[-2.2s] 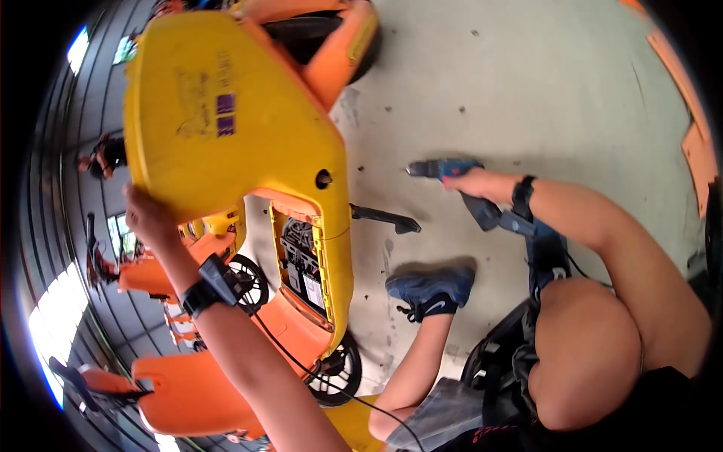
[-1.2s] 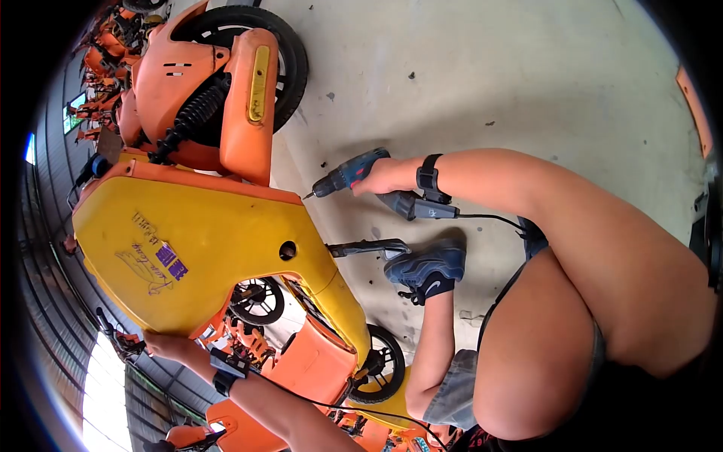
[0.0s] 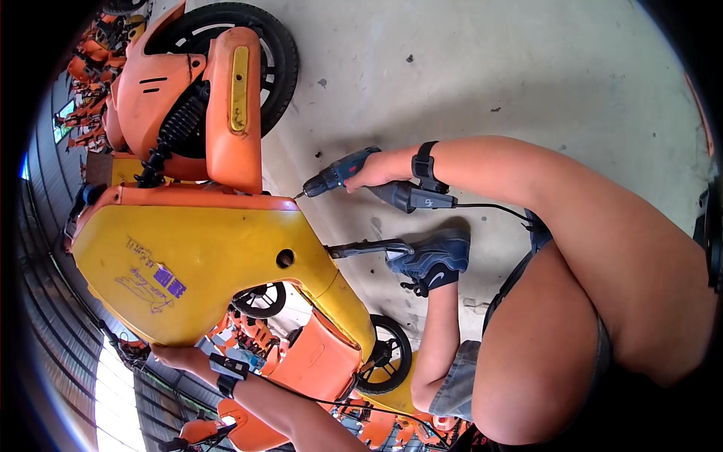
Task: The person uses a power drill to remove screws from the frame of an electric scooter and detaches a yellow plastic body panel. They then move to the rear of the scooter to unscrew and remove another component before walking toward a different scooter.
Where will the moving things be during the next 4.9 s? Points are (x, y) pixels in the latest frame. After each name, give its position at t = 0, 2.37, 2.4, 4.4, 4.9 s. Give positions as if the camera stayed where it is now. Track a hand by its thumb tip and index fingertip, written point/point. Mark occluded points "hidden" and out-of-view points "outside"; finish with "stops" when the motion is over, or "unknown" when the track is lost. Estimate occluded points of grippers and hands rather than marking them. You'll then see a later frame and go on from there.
blue cordless power drill: (348, 169) (344, 168) (344, 166) (338, 165) (394, 68)
right hand: (350, 189)/(365, 185) (346, 188)/(363, 183) (346, 188)/(363, 183) (343, 182)/(365, 179) (392, 95)/(416, 89)

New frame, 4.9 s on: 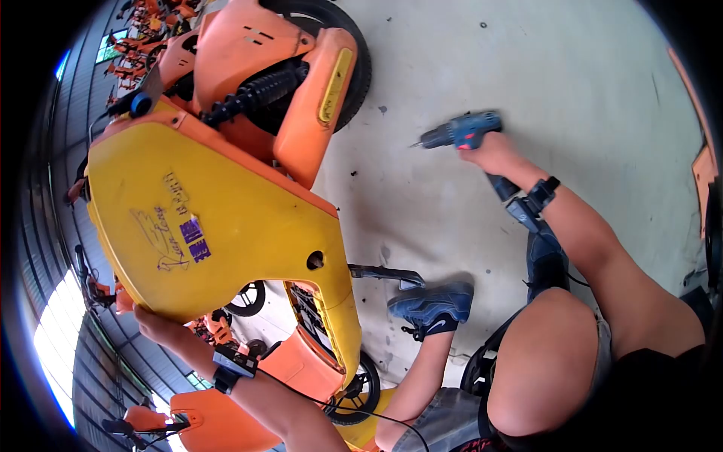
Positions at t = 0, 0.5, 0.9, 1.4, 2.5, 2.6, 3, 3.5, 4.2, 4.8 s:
left hand: (132, 303)/(138, 285) (132, 303)/(151, 298) (131, 305)/(154, 308) (133, 308)/(154, 310) stops
right hand: (463, 151)/(480, 153) (398, 180)/(409, 172) (337, 214)/(339, 211) (336, 213)/(336, 206) (335, 215)/(338, 212) (335, 214)/(338, 211) (335, 212)/(337, 206) (335, 212)/(337, 204) (334, 211)/(335, 203) (404, 234)/(410, 232)

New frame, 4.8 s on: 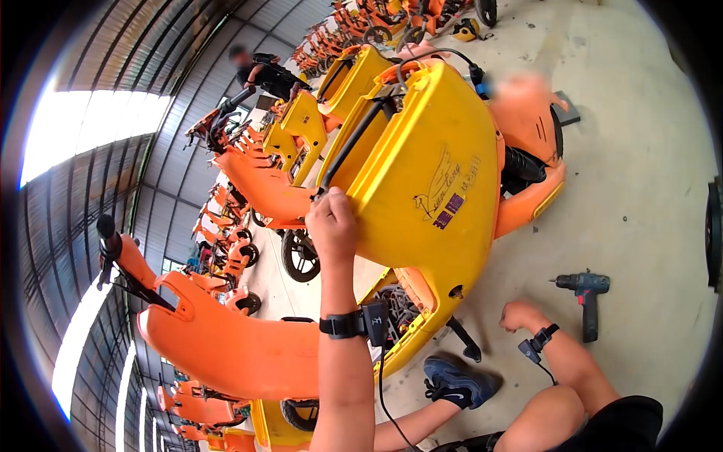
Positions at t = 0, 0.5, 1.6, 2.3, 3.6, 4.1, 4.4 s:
blue cordless power drill: (587, 287) (587, 287) (587, 287) (587, 287) (639, 222) (629, 180) (625, 181)
left hand: (334, 187)/(341, 206) (338, 188)/(347, 205) (363, 225)/(368, 240) (360, 224)/(369, 234) (357, 223)/(359, 230) (356, 221)/(356, 219) (355, 220)/(357, 218)
right hand: (505, 319)/(506, 322) (497, 360)/(502, 361) (455, 430)/(458, 428) (497, 369)/(499, 367) (630, 256)/(626, 214) (624, 208)/(613, 193) (619, 206)/(609, 197)

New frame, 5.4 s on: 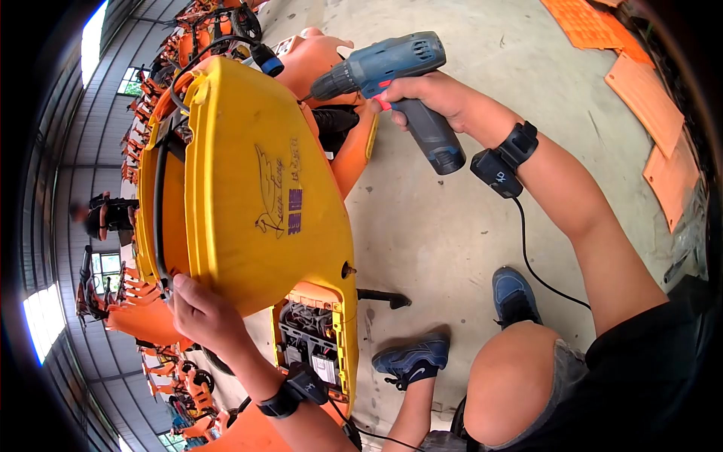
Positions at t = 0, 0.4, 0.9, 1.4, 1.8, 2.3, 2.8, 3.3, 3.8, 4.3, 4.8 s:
blue cordless power drill: (393, 70) (390, 57) (388, 47) (386, 47) (385, 48) (494, 110) (434, 71) (393, 65) (389, 58) (386, 52) (388, 51)
left hand: (178, 272)/(191, 275) (178, 272)/(191, 276) (177, 274)/(188, 272) (336, 124)/(342, 115) (291, 96)/(298, 86) (297, 96)/(305, 87) (302, 99)/(307, 85) (298, 99)/(299, 81) stops
right hand: (384, 90)/(377, 95) (382, 80)/(377, 86) (381, 72)/(382, 80) (384, 74)/(379, 76) (384, 76)/(377, 75) (490, 132)/(468, 112) (434, 89)/(419, 69) (386, 90)/(376, 89) (384, 83)/(377, 83) stops

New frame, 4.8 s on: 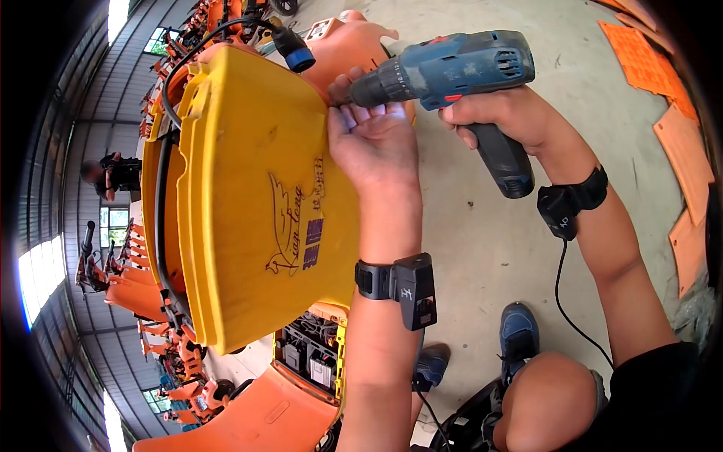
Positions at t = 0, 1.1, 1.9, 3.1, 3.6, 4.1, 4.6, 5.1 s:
blue cordless power drill: (463, 75) (573, 274) hidden (337, 382) (341, 413) (342, 432) (348, 432) outside
left hand: (330, 103)/(335, 81) (455, 386)/(458, 390) outside unknown
right hand: (453, 110)/(440, 104) (567, 292)/(558, 277) unknown

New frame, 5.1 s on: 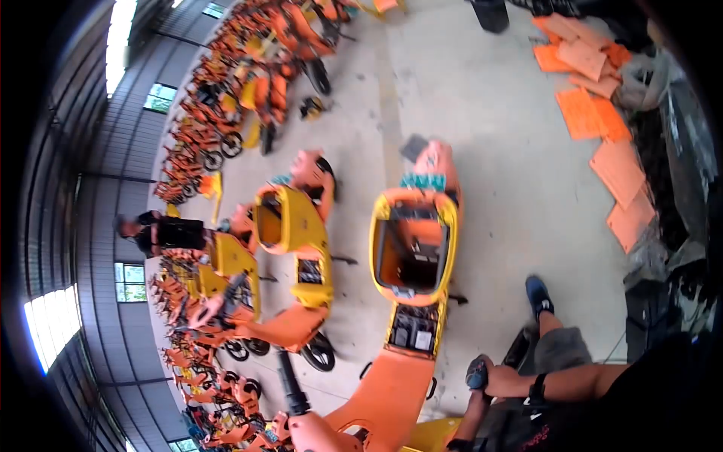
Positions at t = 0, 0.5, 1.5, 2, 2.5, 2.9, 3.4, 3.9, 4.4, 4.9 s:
blue cordless power drill: (478, 374) (512, 254) (446, 186) (450, 197) (446, 200) (444, 206) (442, 197) (436, 192) (430, 193) (436, 174)
left hand: (467, 366)/(483, 360) (425, 346)/(437, 342) (423, 376)/(431, 373) (437, 362)/(445, 361) (417, 254)/(423, 250) (431, 213)/(435, 211) (435, 206)/(435, 207) (437, 207)/(437, 205) (434, 206)/(435, 204) (435, 212)/(435, 205)
right hand: (485, 382)/(487, 354) (510, 272)/(498, 246) (445, 201)/(436, 190) (452, 204)/(447, 194) (450, 206)/(440, 194) (451, 209)/(438, 193) (451, 199)/(438, 188) (440, 199)/(440, 189) (431, 201)/(437, 195) (440, 188)/(438, 185)

